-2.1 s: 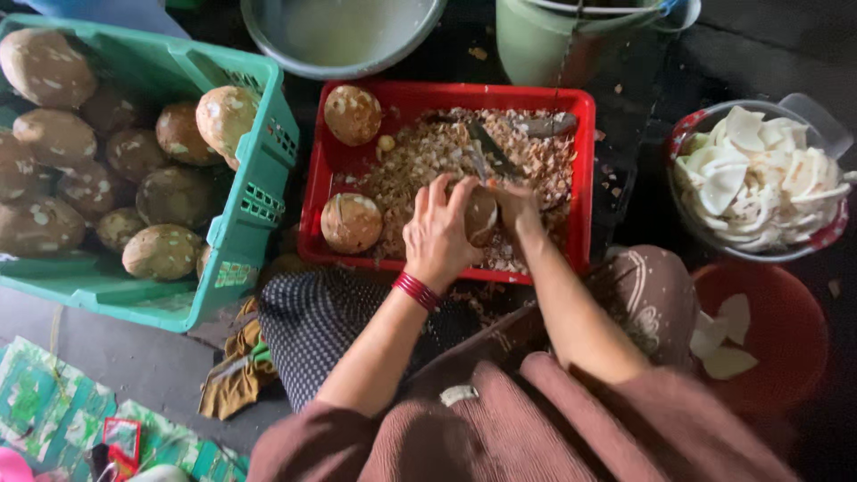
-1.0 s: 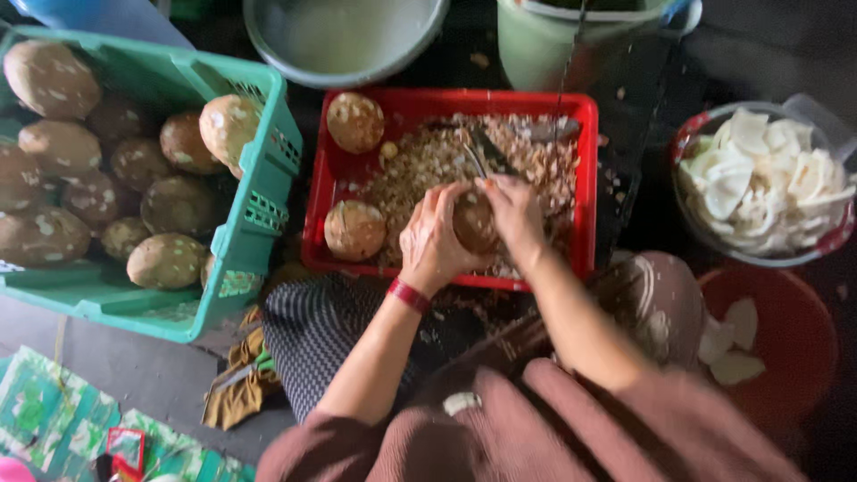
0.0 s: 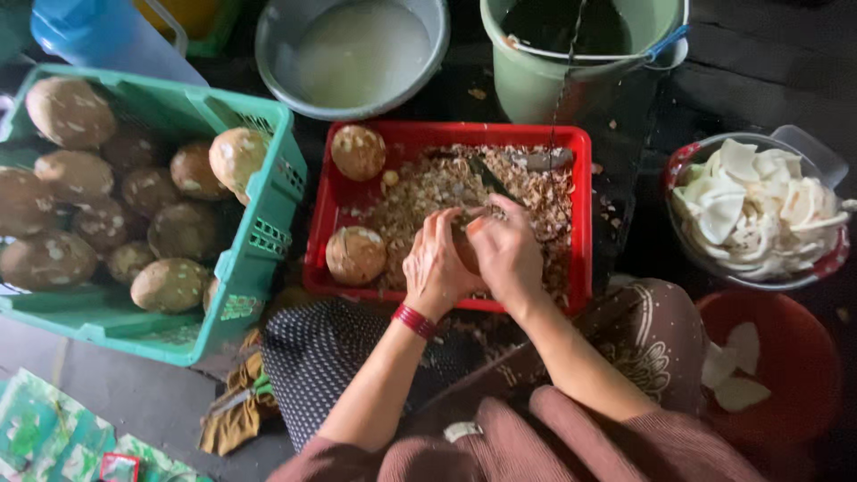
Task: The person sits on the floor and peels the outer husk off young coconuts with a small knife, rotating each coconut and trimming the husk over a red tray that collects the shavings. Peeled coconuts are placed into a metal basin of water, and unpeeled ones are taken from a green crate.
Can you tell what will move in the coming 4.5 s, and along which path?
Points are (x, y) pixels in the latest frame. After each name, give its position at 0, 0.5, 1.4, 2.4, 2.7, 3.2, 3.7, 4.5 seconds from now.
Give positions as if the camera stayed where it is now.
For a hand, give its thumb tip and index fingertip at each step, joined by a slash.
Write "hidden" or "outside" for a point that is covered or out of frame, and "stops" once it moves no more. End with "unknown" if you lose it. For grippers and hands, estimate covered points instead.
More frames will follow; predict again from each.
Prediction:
small peeling knife: (475, 210) (488, 197) (496, 197) (490, 200) (489, 198) (488, 196) (486, 195) (492, 191)
left hand: (483, 258)/(462, 204) (492, 280)/(464, 213) (486, 269)/(437, 216) (489, 281)/(438, 212) (490, 280)/(437, 212) (490, 280)/(437, 209) (489, 279)/(435, 209) (485, 286)/(441, 210)
right hand: (478, 225)/(477, 215) (496, 210)/(484, 205) (506, 219)/(487, 213) (496, 216)/(483, 214) stops

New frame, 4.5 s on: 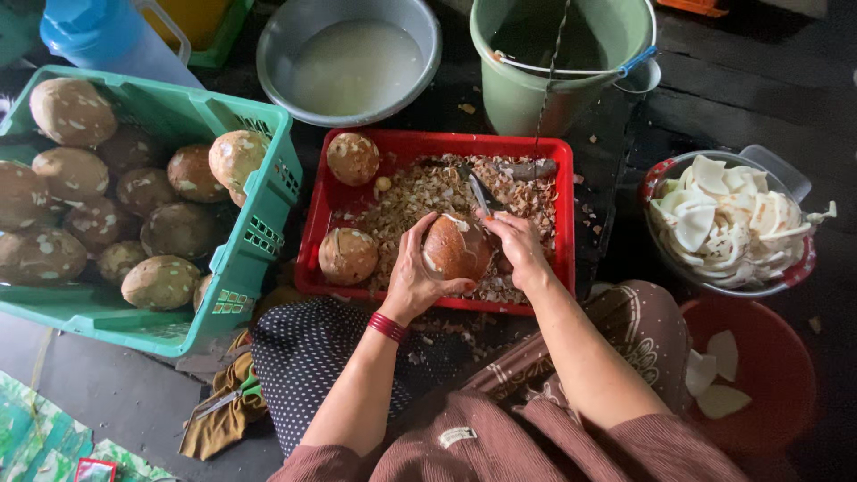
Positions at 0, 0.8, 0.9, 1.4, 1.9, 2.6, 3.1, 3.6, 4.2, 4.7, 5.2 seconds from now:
small peeling knife: (481, 197) (477, 197) (475, 207) (475, 203) (477, 200) (474, 203) (471, 201) (417, 238) (427, 227) (462, 195) (465, 211)
left hand: (474, 286)/(431, 213) (471, 275)/(426, 218) (474, 272)/(424, 215) (471, 285)/(445, 211) (467, 281)/(432, 213) (484, 275)/(415, 217) (481, 283)/(433, 213) (470, 257)/(437, 209) (469, 254)/(441, 208) (472, 281)/(445, 221) (465, 275)/(447, 219)
right hand: (485, 218)/(477, 212) (483, 225)/(471, 212) (484, 224)/(471, 223) (485, 222)/(468, 218) (484, 222)/(473, 219) (482, 228)/(473, 229) (480, 223)/(467, 220) (445, 246)/(442, 227) (456, 235)/(458, 221) (465, 213)/(456, 215) (467, 216)/(463, 225)

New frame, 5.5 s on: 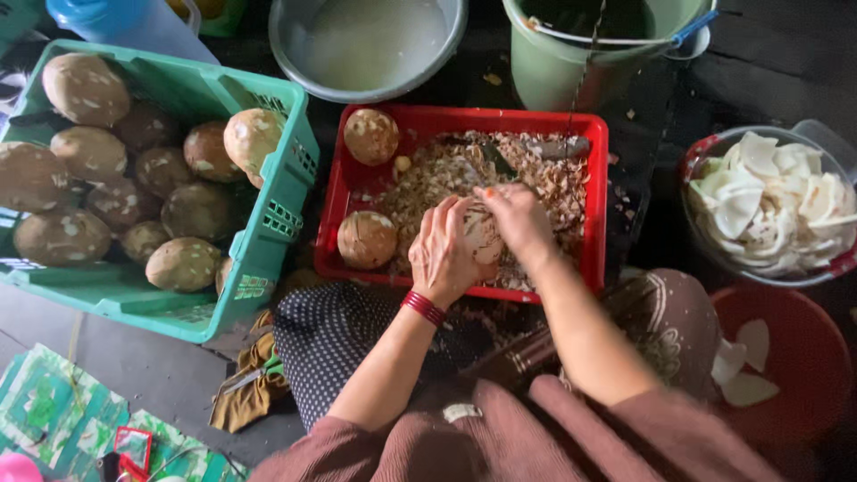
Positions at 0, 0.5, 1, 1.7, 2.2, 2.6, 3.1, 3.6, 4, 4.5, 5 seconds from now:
small peeling knife: (475, 182) (484, 182) (491, 173) (479, 173) (491, 175) (442, 208) (492, 178) (502, 176) (486, 175) (481, 198) (480, 181)
left hand: (491, 260)/(467, 202) (490, 269)/(463, 202) (491, 256)/(454, 203) (490, 258)/(456, 202) (481, 256)/(441, 189) (494, 243)/(465, 194) (479, 250)/(460, 201) (487, 264)/(445, 199) (489, 267)/(443, 192) (499, 251)/(467, 190) (497, 256)/(463, 199)
right hand: (487, 198)/(480, 207) (491, 196)/(483, 203) (490, 198)/(483, 198) (483, 205)/(480, 202) (495, 199)/(483, 191) (471, 209)/(475, 199) (489, 193)/(482, 196) (504, 196)/(495, 192) (495, 196)/(485, 190) (485, 201)/(480, 199) (484, 204)/(473, 205)

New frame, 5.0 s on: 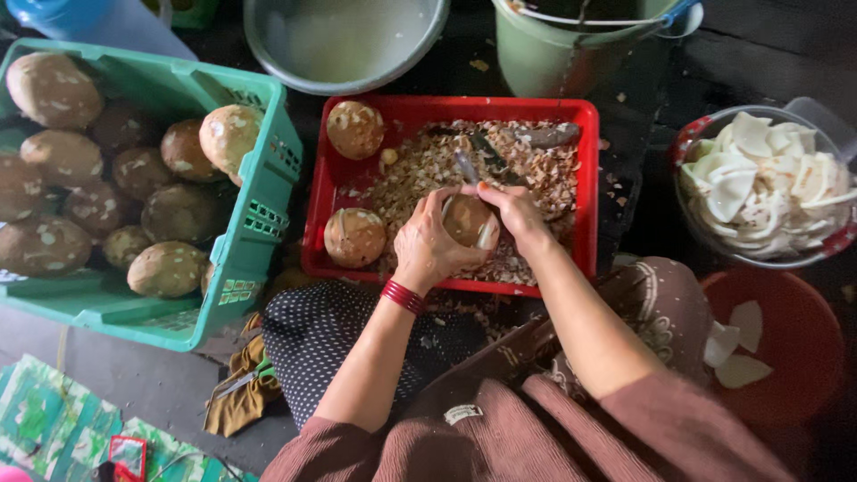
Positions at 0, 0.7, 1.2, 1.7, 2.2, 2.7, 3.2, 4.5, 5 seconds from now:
partly peeled coconut: (469, 224) (465, 221) (464, 226) (451, 226) (458, 230) (458, 226) (474, 225) (458, 227) (468, 225)
small peeling knife: (469, 171) (477, 181) (458, 193) (484, 164) (461, 199) (457, 214) (471, 171) (439, 210) (468, 171)
left hand: (488, 248)/(453, 191) (490, 248)/(460, 194) (492, 233)/(449, 168) (475, 232)/(469, 215) (487, 230)/(453, 178) (489, 245)/(459, 193) (491, 257)/(459, 193) (486, 246)/(462, 190) (482, 258)/(459, 192)
right hand: (474, 195)/(463, 197) (473, 196)/(476, 192) (473, 205)/(475, 194) (486, 198)/(482, 183) (471, 215)/(479, 195) (474, 211)/(474, 196) (477, 191)/(472, 193) (463, 218)/(466, 203) (475, 190)/(476, 196)

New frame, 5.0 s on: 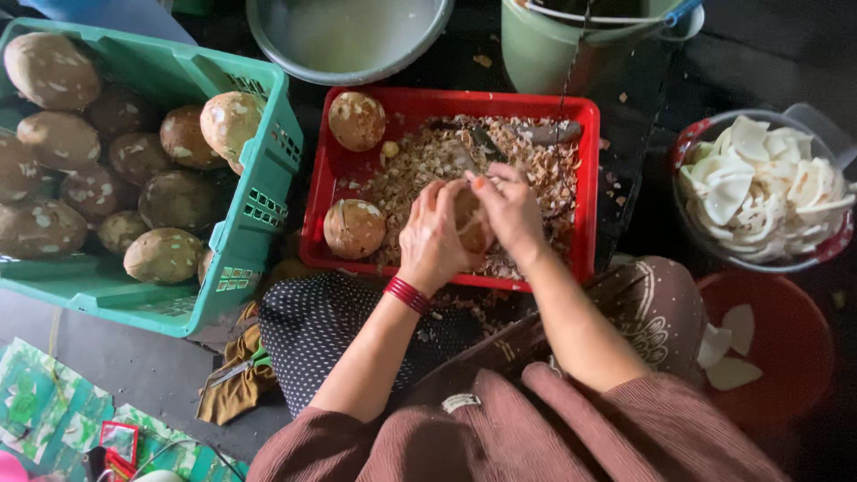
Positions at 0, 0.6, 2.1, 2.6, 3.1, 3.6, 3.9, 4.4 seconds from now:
small peeling knife: (469, 166) (485, 169) (484, 166) (482, 161) (466, 188) (461, 195) (484, 171) (479, 171)
right hand: (475, 185)/(476, 192) (493, 190)/(478, 188) (491, 172)/(478, 176) (481, 187)/(475, 185) (481, 212)/(482, 205) (471, 203)/(475, 190) (492, 172)/(480, 180) (477, 185)/(473, 185)

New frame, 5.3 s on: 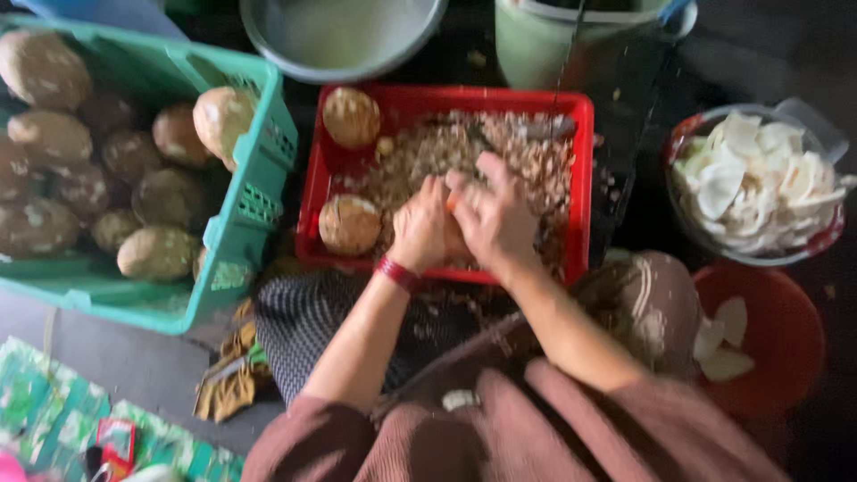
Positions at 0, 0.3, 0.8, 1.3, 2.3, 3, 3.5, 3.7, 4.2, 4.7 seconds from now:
partly peeled coconut: (454, 222) (463, 218) stops
small peeling knife: (457, 183) (481, 154) (482, 151) (441, 187) (477, 152) (477, 155) (483, 164) (469, 171) (469, 149) (491, 157)
right hand: (464, 185)/(472, 172) (488, 173)/(476, 178) (484, 182)/(482, 185) (468, 190)/(471, 179) (474, 173)/(478, 184) (483, 176)/(490, 167) (481, 173)/(471, 190) (471, 183)/(471, 182) (469, 171)/(457, 177) (502, 175)/(488, 177)

